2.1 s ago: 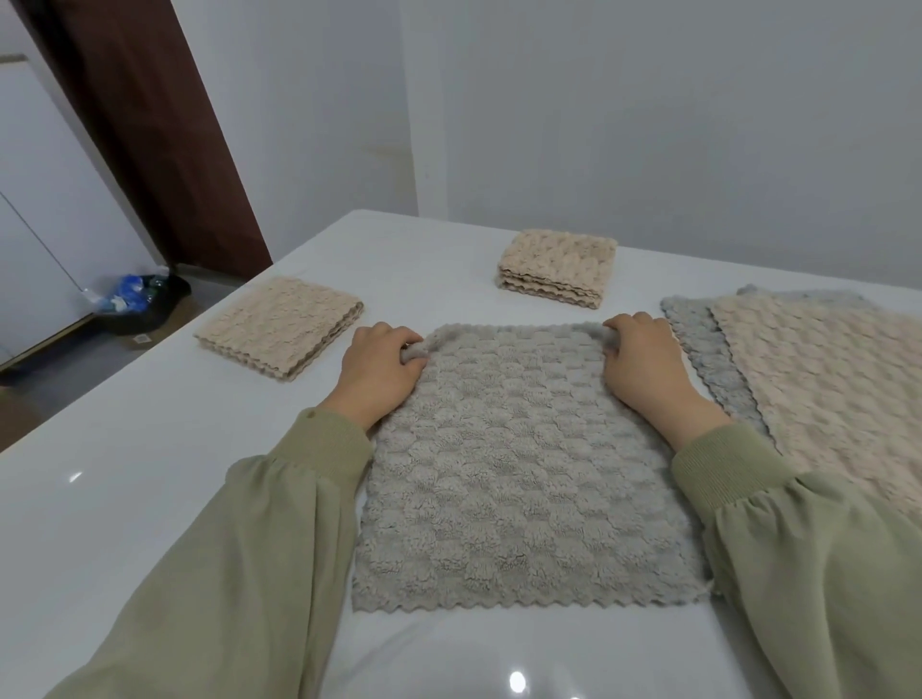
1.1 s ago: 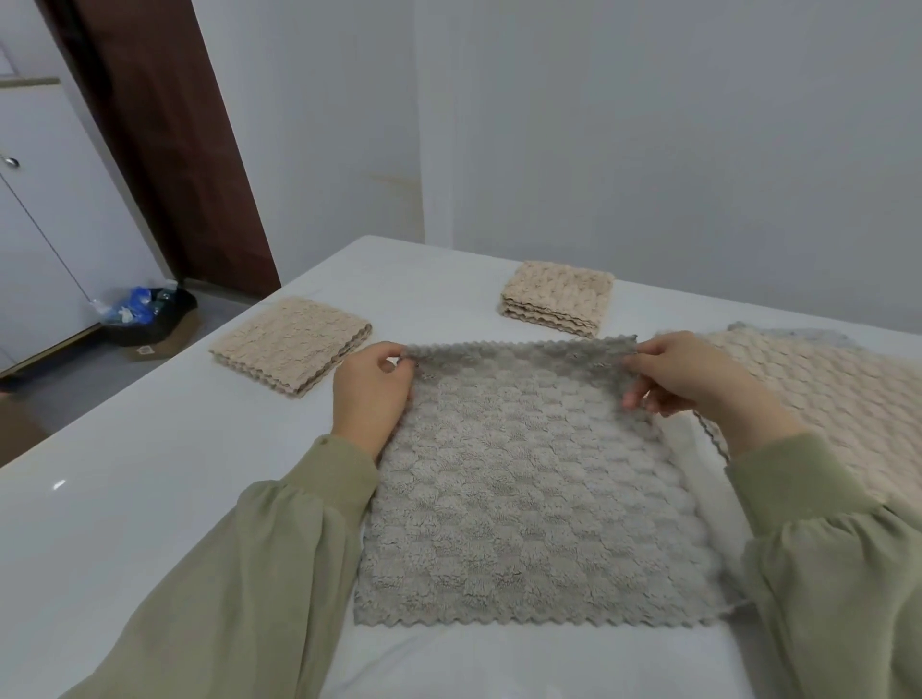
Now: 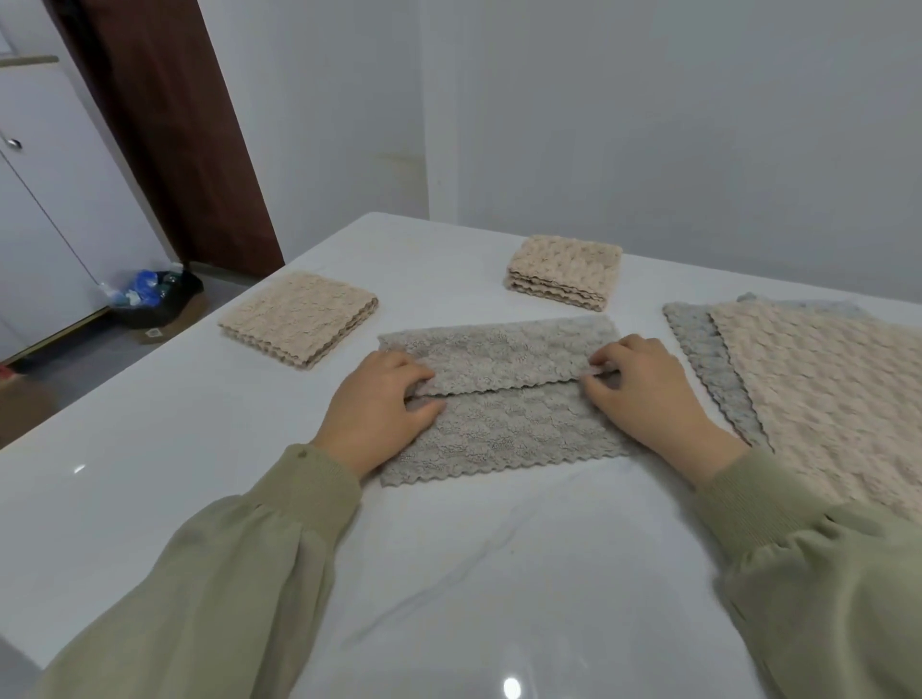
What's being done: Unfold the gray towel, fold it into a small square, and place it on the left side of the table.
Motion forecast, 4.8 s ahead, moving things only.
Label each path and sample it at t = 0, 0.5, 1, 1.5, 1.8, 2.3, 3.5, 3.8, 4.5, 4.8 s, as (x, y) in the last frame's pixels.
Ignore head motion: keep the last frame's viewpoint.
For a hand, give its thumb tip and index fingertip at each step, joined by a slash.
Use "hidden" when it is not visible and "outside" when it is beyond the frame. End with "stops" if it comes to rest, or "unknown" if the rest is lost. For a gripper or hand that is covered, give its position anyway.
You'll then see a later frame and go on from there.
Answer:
gray textured towel: (504, 392) (511, 375) (510, 382) (509, 386) (509, 385) (523, 385) (529, 386) (481, 385) (499, 389) (514, 389)
left hand: (443, 393)/(433, 363) (415, 350)/(420, 342) (417, 405)/(421, 401) (408, 417)/(418, 414) (405, 431)/(418, 431) (477, 407)/(472, 409) (464, 363)/(456, 340) (457, 380)/(440, 338) (464, 359)/(455, 319) (504, 369)/(504, 332)
right hand: (588, 371)/(595, 360) (614, 343)/(609, 341) (621, 398)/(605, 388) (627, 399)/(605, 400) (624, 408)/(599, 414) (661, 351)/(646, 370) (610, 380)/(608, 330) (489, 358)/(496, 320) (518, 363)/(525, 333) (520, 363)/(525, 331)

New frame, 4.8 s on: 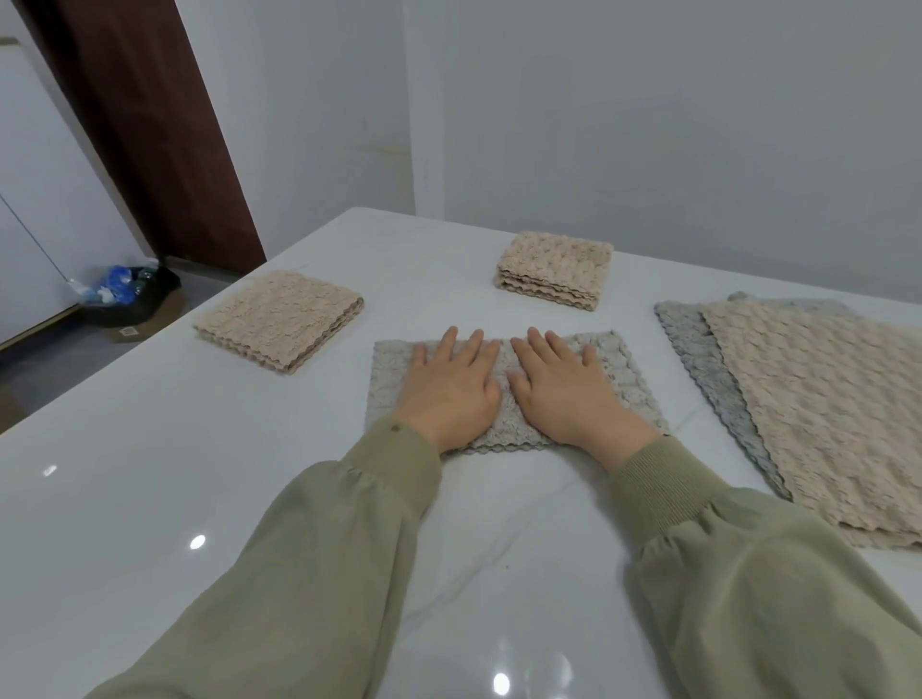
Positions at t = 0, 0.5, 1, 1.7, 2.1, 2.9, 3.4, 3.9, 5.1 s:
gray textured towel: (506, 392) (505, 390) (518, 391) (528, 384) (540, 375) (549, 361) (531, 414) (516, 413) (524, 423)
left hand: (496, 371)/(495, 333) (443, 374)/(423, 332) (457, 384)/(444, 336) (473, 337)/(460, 284) (533, 319)/(514, 326) (533, 239)/(548, 242) (497, 295)/(491, 295) (462, 279)/(448, 271) (504, 431)/(490, 367)
right hand: (512, 365)/(517, 331) (562, 355)/(573, 327) (605, 346)/(617, 333) (564, 297)/(563, 282) (553, 281)/(563, 259) (615, 211)/(586, 229) (574, 285)/(580, 296) (592, 269)/(589, 266) (561, 365)/(587, 394)

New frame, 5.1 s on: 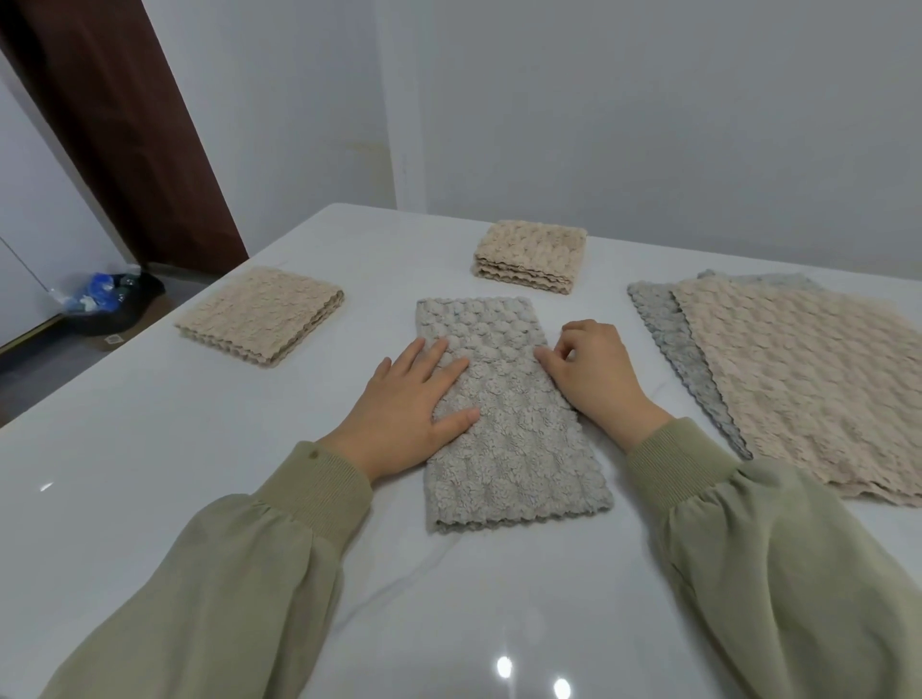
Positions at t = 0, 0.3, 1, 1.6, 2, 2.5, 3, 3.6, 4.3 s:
gray textured towel: (501, 404) (501, 405) (507, 405) (505, 408) (504, 411) (505, 413) (508, 411) (507, 401) (491, 360)
left hand: (480, 410)/(467, 351) (474, 407)/(463, 351) (500, 431)/(488, 361) (496, 434)/(485, 360) (462, 343)/(462, 333) (435, 306)/(411, 309) (438, 312)/(431, 308) (445, 313)/(447, 310) (421, 315)/(441, 288)
right hand: (536, 347)/(561, 373) (541, 366)/(564, 407) (551, 389)/(578, 411) (509, 341)/(511, 311) (499, 331)/(497, 305) (515, 297)/(533, 295) (521, 302)/(529, 300) (537, 312)/(528, 289) (528, 302)/(515, 284)

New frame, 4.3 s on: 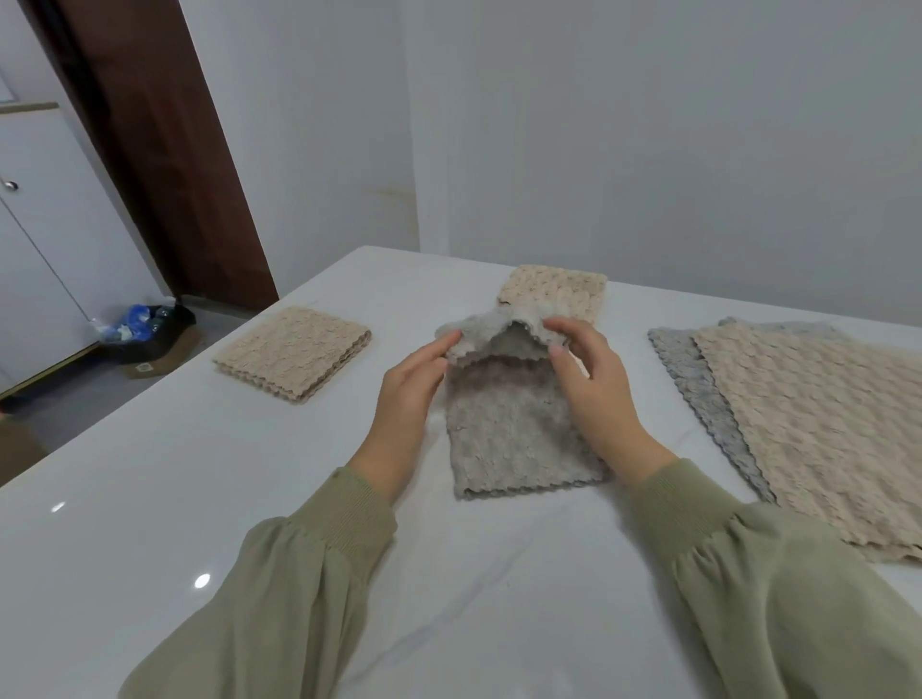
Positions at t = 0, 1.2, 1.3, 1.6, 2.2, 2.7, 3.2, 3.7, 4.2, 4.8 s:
gray textured towel: (516, 404) (518, 424) (522, 425) (531, 424) (530, 426) (518, 431) (504, 429) (505, 433) (501, 431) (511, 432)
left hand: (448, 358)/(469, 333) (474, 449)/(471, 460) (486, 431)/(475, 444) (509, 408)/(509, 377) (511, 444)/(506, 390) (515, 451)/(505, 388) (505, 423)/(485, 376) (460, 385)/(471, 374) (453, 365)/(469, 344) (495, 418)/(474, 366)
right hand: (552, 347)/(539, 330) (590, 445)/(572, 446) (586, 448)/(572, 445) (583, 462)/(572, 448) (601, 453)/(596, 463) (532, 393)/(522, 360) (517, 404)/(515, 369) (517, 403)/(513, 368) (518, 401)/(516, 365) (527, 397)/(536, 366)

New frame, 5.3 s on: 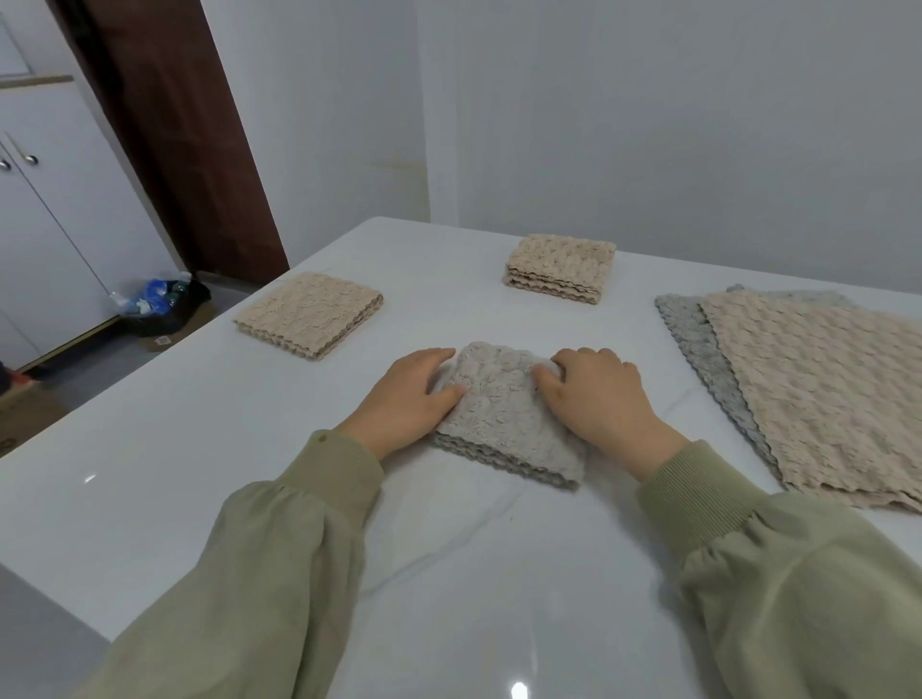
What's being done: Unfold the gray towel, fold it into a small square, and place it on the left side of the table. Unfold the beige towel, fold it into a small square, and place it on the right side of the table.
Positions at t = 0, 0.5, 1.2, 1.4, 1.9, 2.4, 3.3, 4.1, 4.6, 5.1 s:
gray textured towel: (507, 411) (463, 452) (462, 444) (484, 456) (459, 444) stops
beige textured towel: (828, 389) (828, 389) (828, 389) (828, 389) (828, 389) (865, 387) (871, 399) (798, 402) (787, 400) (792, 436)
left hand: (465, 380)/(455, 343) (455, 429)/(447, 371) (452, 415)/(444, 361) (482, 388)/(477, 346) (722, 476)/(692, 414) (808, 511)/(765, 464) (832, 462)/(806, 439) (659, 416)/(649, 400) (862, 515)/(747, 408) (821, 485)/(832, 417)
right hand: (542, 360)/(565, 390) (482, 406)/(501, 391) (484, 405)/(490, 359) (545, 383)/(553, 348) (798, 449)/(777, 405) (896, 480)/(881, 494) outside outside outside outside

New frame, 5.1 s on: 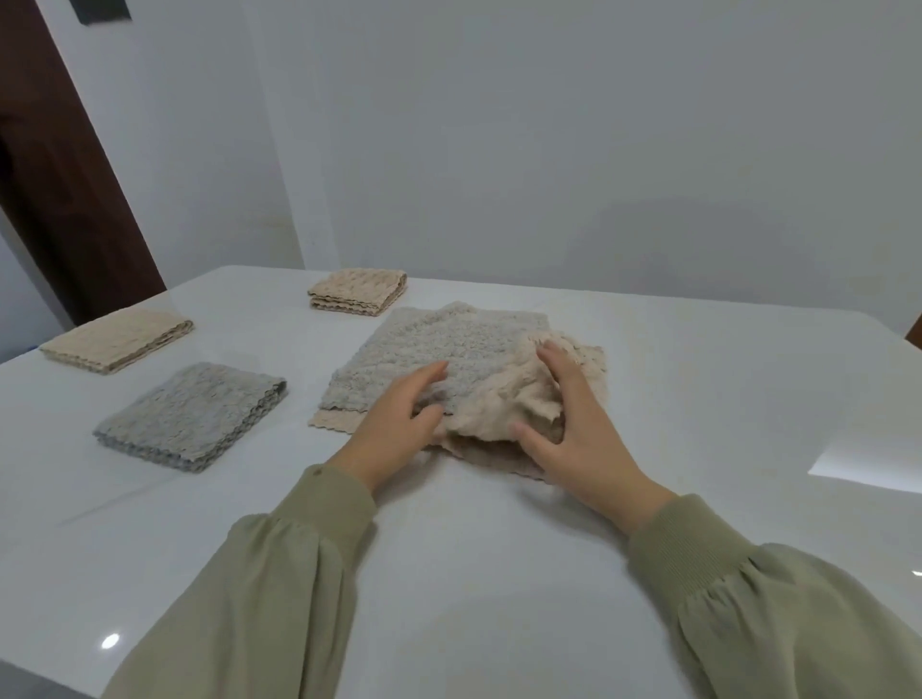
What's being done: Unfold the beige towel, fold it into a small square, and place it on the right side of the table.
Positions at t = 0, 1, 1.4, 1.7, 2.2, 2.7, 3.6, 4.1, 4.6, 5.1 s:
beige textured towel: (516, 399) (519, 412) (519, 424) (515, 435) (517, 463) (525, 403) (535, 388) (523, 473) (522, 468) (535, 478)
left hand: (438, 406)/(451, 360) (478, 439)/(468, 466) (470, 425)/(460, 438) (412, 407)/(425, 400) (464, 459)/(465, 404) (438, 375)/(393, 308) (432, 404)/(454, 402) (436, 388)/(448, 418) (418, 363)/(432, 361) (445, 385)/(453, 336)
right hand: (512, 423)/(534, 345) (537, 391)/(550, 362) (581, 389)/(591, 423) (566, 393)/(588, 398) (592, 420)/(592, 419) (600, 368)/(644, 310) (546, 445)/(525, 407) (539, 394)/(536, 401) (581, 373)/(596, 352) (588, 391)/(589, 365)

